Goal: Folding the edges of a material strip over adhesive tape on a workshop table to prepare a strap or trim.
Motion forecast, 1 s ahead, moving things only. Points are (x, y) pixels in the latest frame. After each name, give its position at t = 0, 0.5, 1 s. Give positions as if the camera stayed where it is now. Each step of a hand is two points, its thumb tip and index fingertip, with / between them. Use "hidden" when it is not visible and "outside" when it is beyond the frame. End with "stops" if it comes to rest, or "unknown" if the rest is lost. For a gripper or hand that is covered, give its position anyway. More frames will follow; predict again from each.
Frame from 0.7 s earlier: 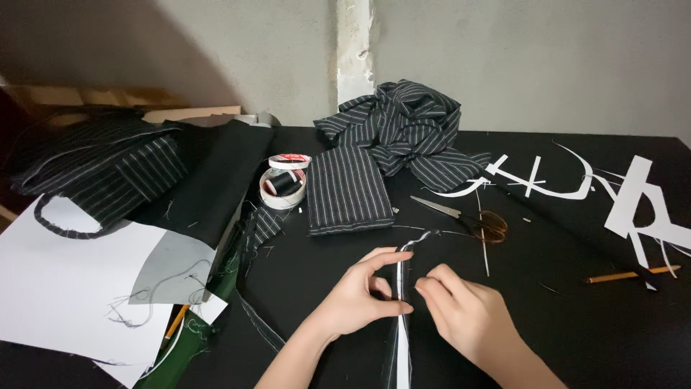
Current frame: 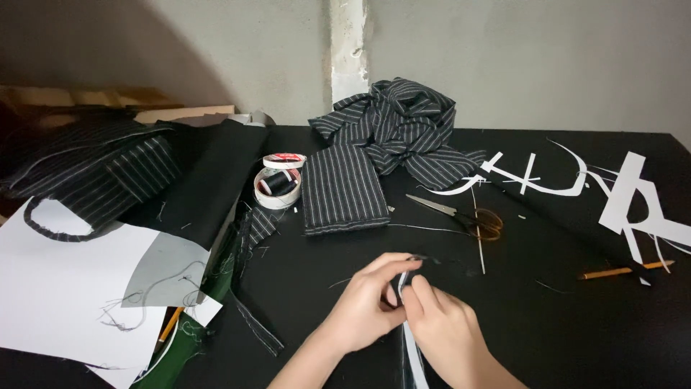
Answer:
dark fabric strip with white tape: (410, 330) (398, 313) (376, 287)
left hand: (403, 308)/(423, 270) (401, 299)/(404, 249) (374, 264)/(361, 214)
right hand: (426, 295)/(417, 309) (413, 294)/(408, 287) (436, 280)/(431, 276)

